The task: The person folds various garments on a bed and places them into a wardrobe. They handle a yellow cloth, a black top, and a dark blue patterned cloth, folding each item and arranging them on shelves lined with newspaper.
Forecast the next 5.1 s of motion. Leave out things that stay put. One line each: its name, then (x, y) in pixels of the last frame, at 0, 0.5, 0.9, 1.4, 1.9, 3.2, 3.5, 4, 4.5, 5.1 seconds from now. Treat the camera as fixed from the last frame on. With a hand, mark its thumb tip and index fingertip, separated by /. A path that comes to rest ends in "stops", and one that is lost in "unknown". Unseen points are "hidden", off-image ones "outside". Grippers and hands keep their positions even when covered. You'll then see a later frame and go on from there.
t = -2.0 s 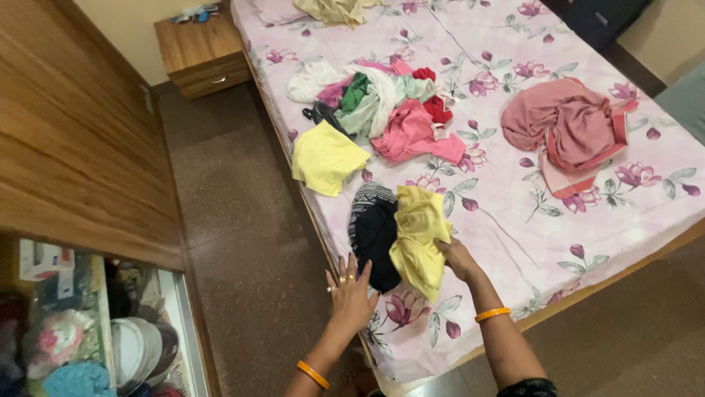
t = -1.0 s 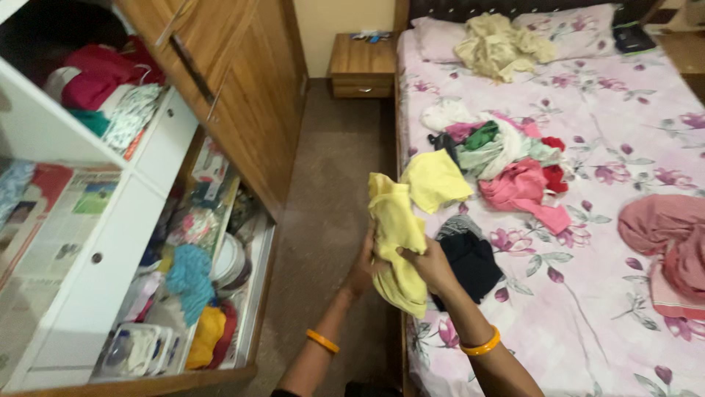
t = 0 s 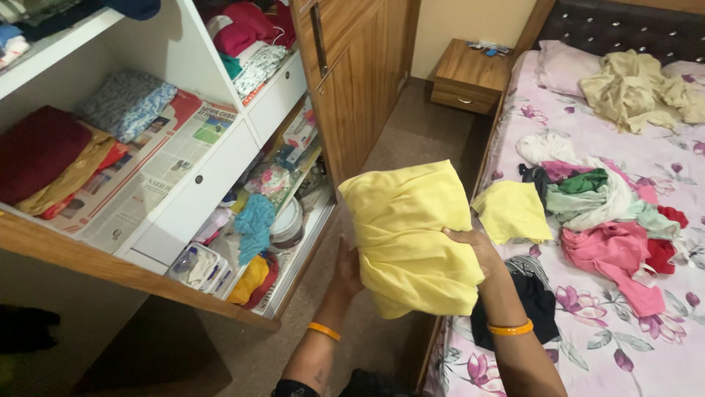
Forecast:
pleated yellow garment: (412, 238) (374, 225) (281, 207) (184, 194) (121, 174) (99, 143) hidden hidden hidden (42, 179)
left hand: (339, 233)/(379, 228) (336, 234)/(352, 220) (265, 229)/(277, 210) (181, 227)/(195, 206) (167, 213)/(159, 198) (152, 206)/(124, 212) (152, 206)/(121, 212) (151, 207)/(121, 214) (151, 208)/(118, 213) (148, 212)/(122, 214)
right hand: (447, 232)/(434, 226) (419, 213)/(406, 218) (346, 201)/(333, 203) (261, 188)/(253, 191) (201, 161)/(187, 178) (102, 116)/(101, 109) (80, 115)/(76, 107) (73, 142)/(59, 129) (60, 174)/(40, 160) (147, 209)/(129, 192)

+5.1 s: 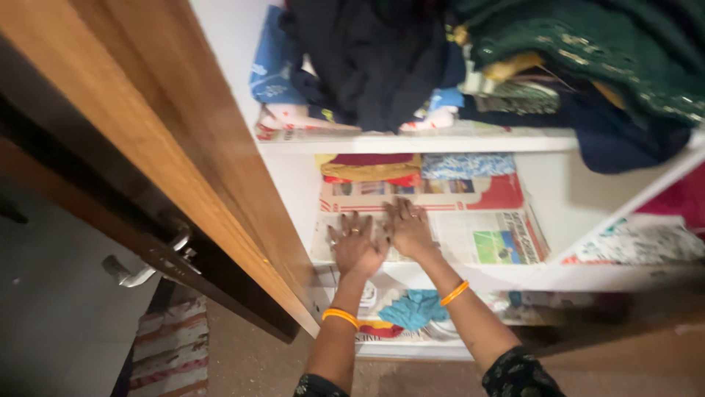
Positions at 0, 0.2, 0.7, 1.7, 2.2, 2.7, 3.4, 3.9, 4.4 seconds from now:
left hand: (383, 238)/(369, 217) (385, 239)/(370, 216) (373, 243)/(352, 221) (368, 240)/(348, 219) (399, 293)/(397, 260) (356, 292)/(346, 258) (396, 320)/(391, 277) outside outside
right hand: (385, 224)/(391, 198) (408, 235)/(421, 213) (492, 238)/(509, 221) (496, 251)/(506, 234) (424, 294)/(421, 262) (518, 292)/(541, 255) (445, 315)/(458, 280) outside outside

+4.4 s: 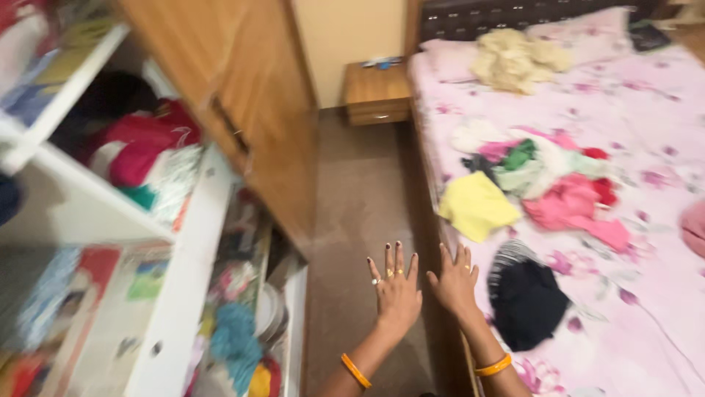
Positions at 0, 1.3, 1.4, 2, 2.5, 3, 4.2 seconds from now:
left hand: (419, 295)/(413, 254) (480, 299)/(485, 263) (475, 296)/(481, 261) (473, 285)/(481, 254) (475, 293)/(483, 262) (475, 290)/(481, 261) (447, 254)/(457, 227)
right hand: (429, 275)/(445, 244) (526, 338)/(547, 327) (520, 337)/(542, 329) (514, 315)/(536, 306) (507, 318)/(527, 307) (505, 314)/(521, 300) (473, 250)/(468, 255)

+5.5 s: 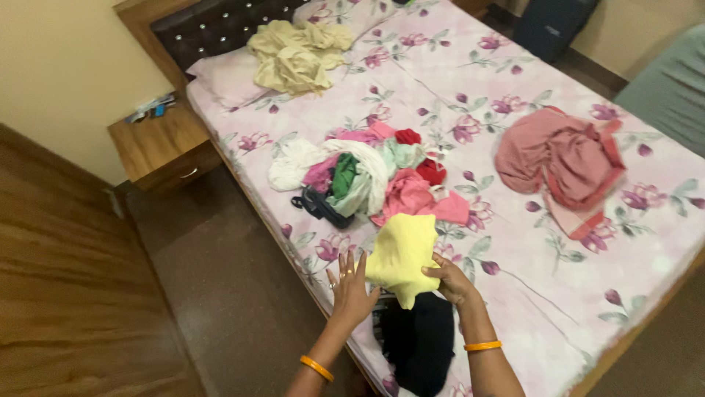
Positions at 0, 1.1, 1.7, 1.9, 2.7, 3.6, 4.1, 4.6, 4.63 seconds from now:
flat light yellow cloth: (403, 257) (439, 354) (414, 375) (403, 349) (392, 335) (417, 359) (423, 354) (437, 387) (436, 391)
left hand: (379, 290)/(362, 251) (403, 293)/(431, 272) (417, 340)/(408, 289) (409, 331)/(401, 283) (383, 295)/(388, 264) (419, 313)/(427, 282) (389, 289)/(363, 229) (394, 314)/(401, 265) (394, 316)/(402, 269)
right hand: (423, 269)/(417, 252) (424, 384)/(408, 360) (461, 335)/(478, 307) (451, 317)/(443, 304) (435, 312)/(439, 280) (425, 262)/(433, 232) (453, 301)/(431, 257) (458, 319)/(427, 280) (457, 319)/(427, 280)

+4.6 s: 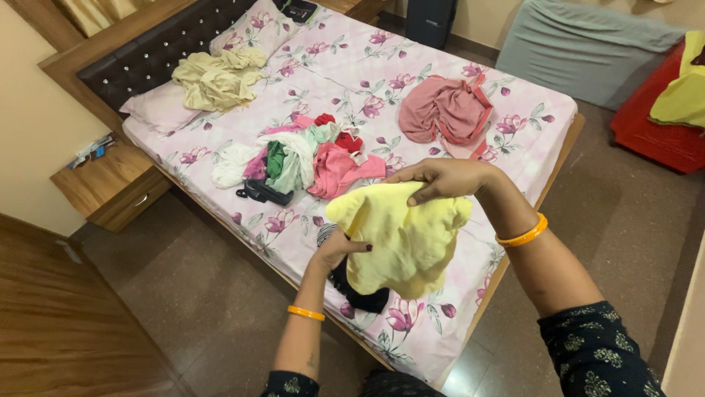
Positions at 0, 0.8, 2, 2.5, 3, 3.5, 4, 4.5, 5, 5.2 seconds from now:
flat light yellow cloth: (399, 236) (391, 249) (372, 241) (369, 250) (375, 233) (387, 235) (383, 221) (376, 225) (340, 238) (310, 262)
left hand: (368, 247)/(366, 210) (362, 221)/(380, 212) (361, 223)/(362, 207) (346, 222)/(335, 233) (340, 212)/(323, 198) (340, 214)/(342, 196) (349, 216)/(344, 188) (330, 216)/(321, 192) (286, 247)/(278, 244) (247, 281)/(243, 283)
right hand: (410, 207)/(381, 189) (418, 219)/(379, 224) (417, 228)/(410, 233) (417, 221)/(414, 225) (430, 206)/(431, 195) (437, 203)/(430, 198) (430, 220)/(431, 186) (414, 204)/(413, 179) (376, 209)/(375, 197) (339, 221)/(335, 212)

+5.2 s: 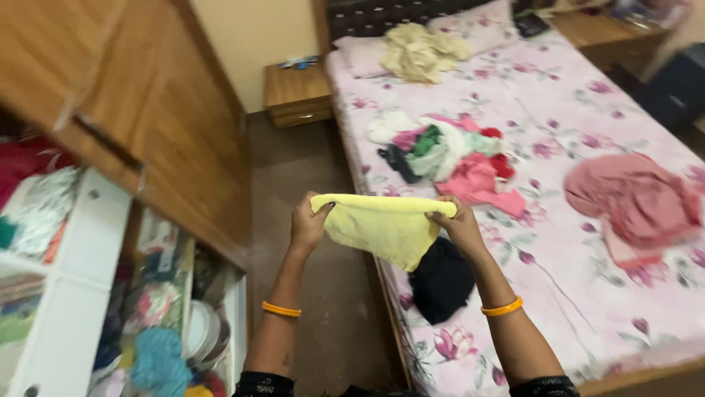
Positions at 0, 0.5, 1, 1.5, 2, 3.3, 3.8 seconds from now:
flat light yellow cloth: (382, 226) (268, 261) (196, 299) (118, 355) (93, 384) outside outside
left hand: (330, 203)/(327, 202) (204, 247)/(204, 246) (109, 332)/(107, 348) outside outside outside outside
right hand: (429, 213)/(431, 205) (315, 215)/(312, 196) (226, 241)/(228, 245) (140, 289)/(138, 291) (23, 308)/(37, 310) (25, 334)/(34, 331) outside/(12, 346)

